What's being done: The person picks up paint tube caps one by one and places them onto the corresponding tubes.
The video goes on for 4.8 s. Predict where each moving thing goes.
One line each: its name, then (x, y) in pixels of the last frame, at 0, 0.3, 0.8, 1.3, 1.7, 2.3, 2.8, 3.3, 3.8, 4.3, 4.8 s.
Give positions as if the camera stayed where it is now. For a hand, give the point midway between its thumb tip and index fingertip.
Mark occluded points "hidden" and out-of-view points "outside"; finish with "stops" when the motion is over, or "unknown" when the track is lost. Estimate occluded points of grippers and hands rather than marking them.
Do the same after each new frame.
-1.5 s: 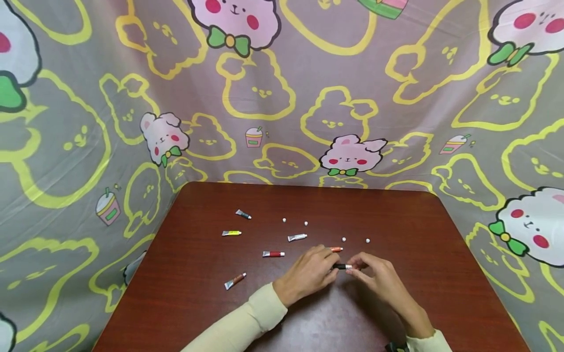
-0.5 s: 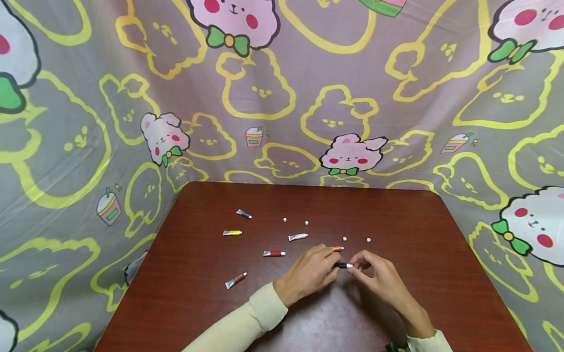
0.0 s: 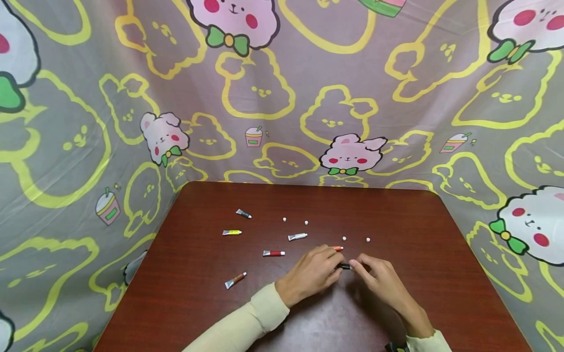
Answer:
black paint tube: (341, 266) (341, 264) (343, 264) (345, 265) (345, 263) (350, 273) (348, 283) stops
small white cap: (351, 267) (351, 264) hidden hidden hidden (359, 274) (356, 283) stops
left hand: (341, 267) (340, 266) (342, 266) (345, 268) (346, 267) (348, 274) (346, 282) (345, 284) (344, 271) (338, 253) (335, 251)
right hand: (354, 269) (351, 266) (352, 267) (357, 268) (358, 265) (364, 251) (366, 246) (369, 239) (371, 238) (369, 237) (366, 240)

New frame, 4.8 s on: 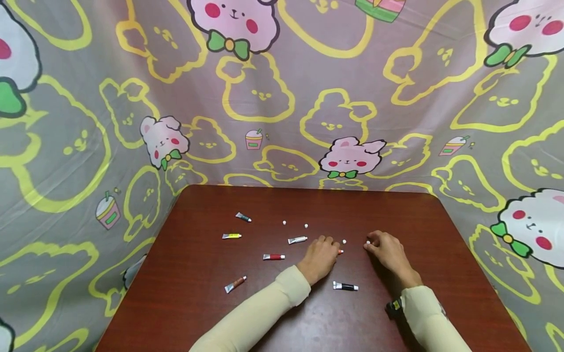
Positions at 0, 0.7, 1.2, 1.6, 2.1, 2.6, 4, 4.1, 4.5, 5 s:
small white cap: (368, 242) (366, 242) (364, 243) (359, 249) (354, 254) stops
left hand: (335, 254) (336, 248) (336, 245) (339, 245) (342, 250) (343, 256) stops
right hand: (366, 242) (366, 243) (364, 242) (359, 247) (352, 257) (351, 259) (354, 253) stops

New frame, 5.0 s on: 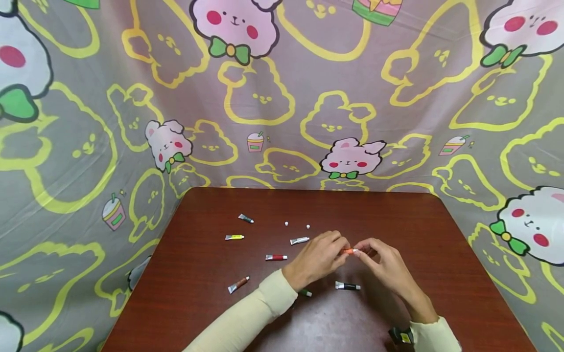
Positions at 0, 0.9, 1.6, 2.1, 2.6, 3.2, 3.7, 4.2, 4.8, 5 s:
orange paint tube: (347, 251) (353, 254) (351, 257) (347, 259) (345, 264) (342, 263) (337, 261) stops
small white cap: (356, 251) hidden (358, 257) (353, 260) (351, 264) stops
left hand: (346, 253) (354, 254) (351, 257) (346, 259) (343, 260) (342, 262) (321, 245) (306, 238) stops
right hand: (356, 253) (363, 255) (365, 247) (366, 242) (359, 241) (353, 241) (349, 242) (346, 242) stops

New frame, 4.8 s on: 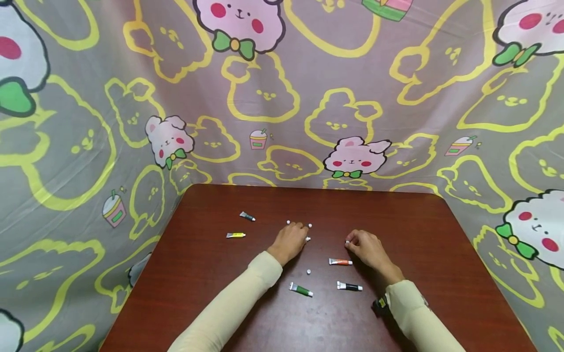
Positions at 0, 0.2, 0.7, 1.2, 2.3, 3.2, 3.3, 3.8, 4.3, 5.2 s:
white paint tube: (307, 239) (306, 238) (314, 239) (322, 244) (331, 251) stops
small white cap: (347, 242) (347, 242) (346, 244) (343, 247) (339, 251) stops
left hand: (304, 237) (306, 236) (312, 239) (321, 244) (330, 252) (331, 250) (331, 250) stops
right hand: (347, 245) (347, 245) (346, 246) (344, 248) (336, 254) (335, 251) (336, 251) stops

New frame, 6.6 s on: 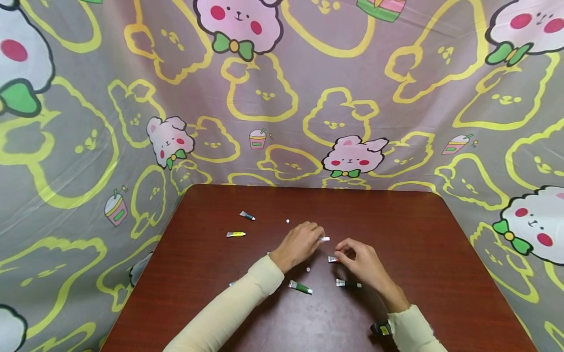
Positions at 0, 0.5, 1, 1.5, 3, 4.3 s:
white paint tube: (322, 240) (312, 241) (310, 244) (309, 245) (303, 243) (303, 243)
small white cap: (327, 239) (317, 241) (314, 244) stops
left hand: (323, 241) (312, 241) (307, 243) (307, 244) (262, 252) (241, 277)
right hand: (336, 254) (325, 262) (315, 266) (310, 268) (307, 270) (303, 266)

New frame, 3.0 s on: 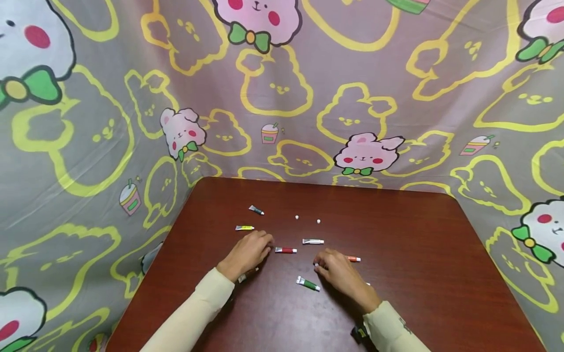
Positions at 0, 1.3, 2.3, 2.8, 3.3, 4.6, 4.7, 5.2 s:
brown paint tube: (242, 278) (250, 268) (270, 265) (284, 267) (288, 269) (288, 271) (288, 270) (289, 266)
small white cap: (316, 265) (313, 261) (309, 259) (304, 265) (301, 269) hidden hidden (297, 265)
left hand: (271, 248) (250, 272) (271, 268) (284, 270) (290, 271) stops
right hand: (316, 268) (313, 263) (306, 263) (302, 269) (298, 273) (296, 272) stops

